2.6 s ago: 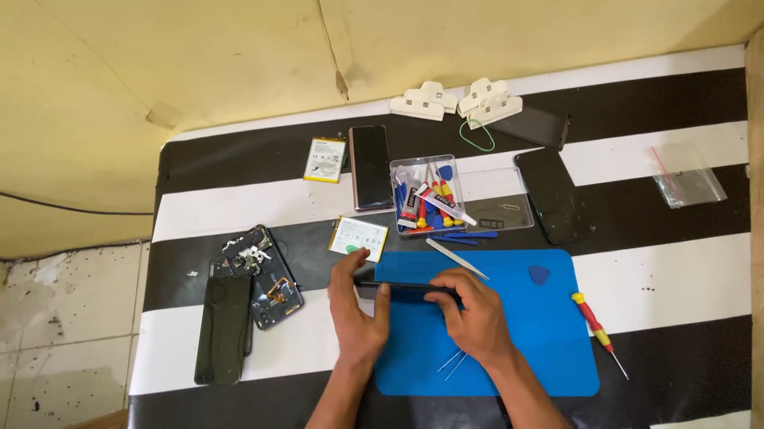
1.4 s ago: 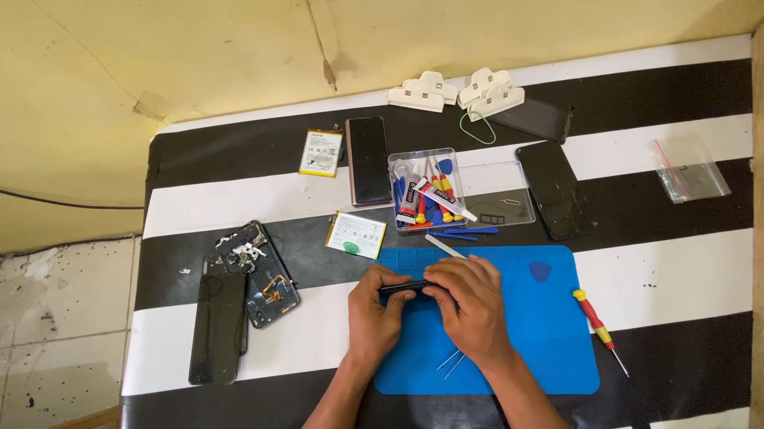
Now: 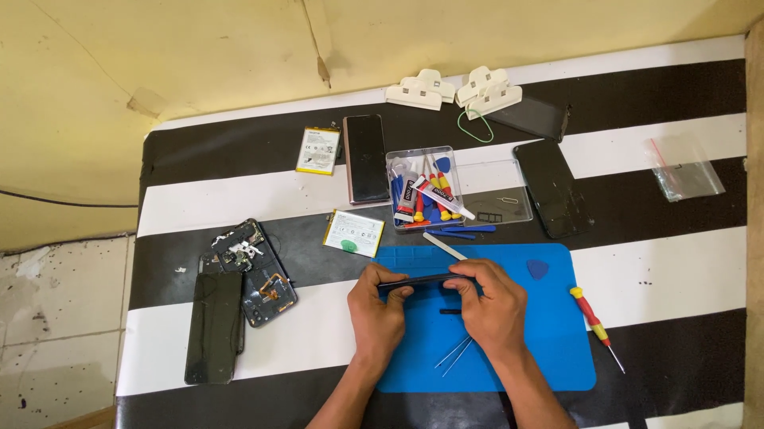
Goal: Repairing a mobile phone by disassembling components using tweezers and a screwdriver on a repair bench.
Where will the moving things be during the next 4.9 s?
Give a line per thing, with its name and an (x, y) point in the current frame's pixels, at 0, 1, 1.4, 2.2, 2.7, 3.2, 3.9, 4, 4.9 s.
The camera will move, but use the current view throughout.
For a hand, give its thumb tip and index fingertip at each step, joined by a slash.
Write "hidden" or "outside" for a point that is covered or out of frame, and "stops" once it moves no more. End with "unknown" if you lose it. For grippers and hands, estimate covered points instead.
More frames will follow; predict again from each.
black smartphone: (423, 284) (423, 294) (422, 294) (423, 295) (424, 295) (423, 294) (423, 294) (423, 295) (387, 283)
left hand: (407, 284)/(403, 279) (402, 285)/(397, 277) (402, 285)/(397, 276) (402, 285)/(397, 277) (403, 284)/(396, 276) (401, 284)/(396, 276) (401, 283)/(395, 276) (401, 283)/(395, 276) (391, 271)/(391, 255)
right hand: (453, 275)/(451, 270) (471, 269)/(459, 268) (455, 275)/(452, 280) (473, 269)/(462, 266) (466, 273)/(462, 280) (462, 276)/(462, 279) (465, 274)/(461, 281) (473, 269)/(471, 274) (420, 311)/(424, 316)

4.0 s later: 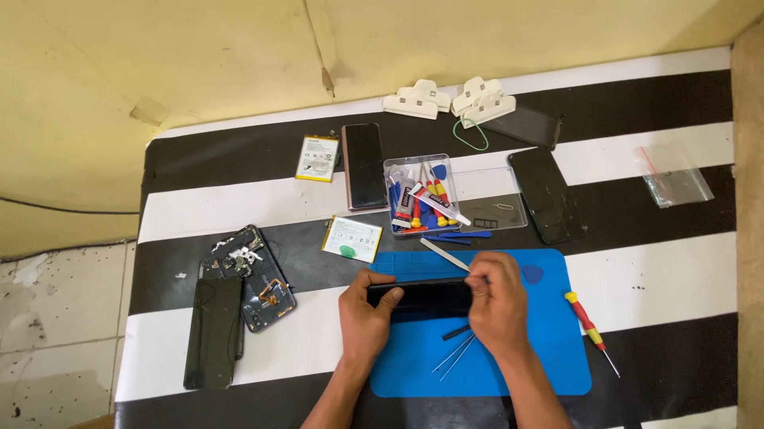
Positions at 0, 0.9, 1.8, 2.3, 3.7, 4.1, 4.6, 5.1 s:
black smartphone: (420, 299) (386, 288) (390, 292) (402, 303) (394, 286) stops
left hand: (399, 288)/(392, 281) (389, 276)/(389, 260) (400, 285)/(386, 268) (389, 297)/(402, 264) (404, 286)/(396, 253) (390, 282)/(397, 254) stops
right hand: (469, 273)/(467, 279) (418, 315)/(421, 320) (418, 309)/(416, 289) (427, 319)/(427, 312) (478, 279)/(468, 262) (458, 288)/(450, 285) (452, 291)/(445, 288) (451, 290)/(443, 286)

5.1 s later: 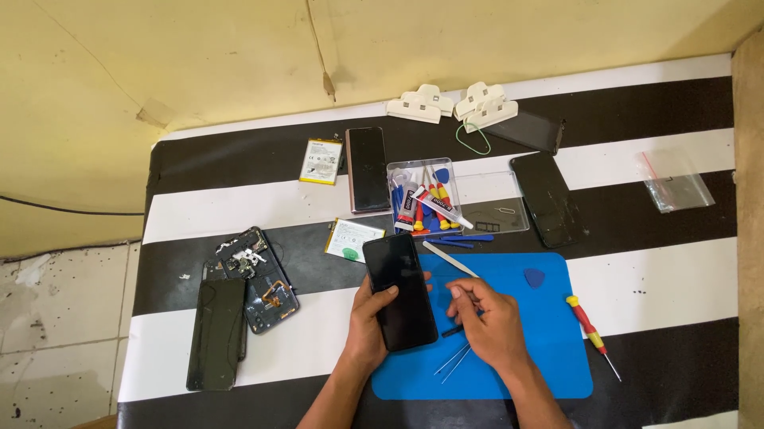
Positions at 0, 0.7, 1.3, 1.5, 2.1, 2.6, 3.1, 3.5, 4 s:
black smartphone: (401, 292) (401, 291) (403, 293) (411, 301) (426, 317) stops
glue tube with red and black label: (439, 206) (439, 206) (439, 206) (439, 206) (448, 210) (458, 227) (415, 188) (428, 188) (434, 192)
left hand: (396, 286)/(405, 260) (396, 286)/(405, 258) (403, 288)/(410, 261) (405, 286)/(403, 264) (413, 291)/(403, 277) (438, 246)/(445, 226) (420, 200)/(403, 191) (417, 204)/(413, 205) (425, 215)/(418, 200)
right hand: (454, 294)/(446, 289) (452, 295)/(445, 289) (453, 293)/(446, 289) (459, 274)/(459, 260) (475, 222)/(474, 212) (475, 229)/(469, 223) (484, 209)/(482, 198) (475, 206)/(469, 202) (470, 208)/(462, 203)

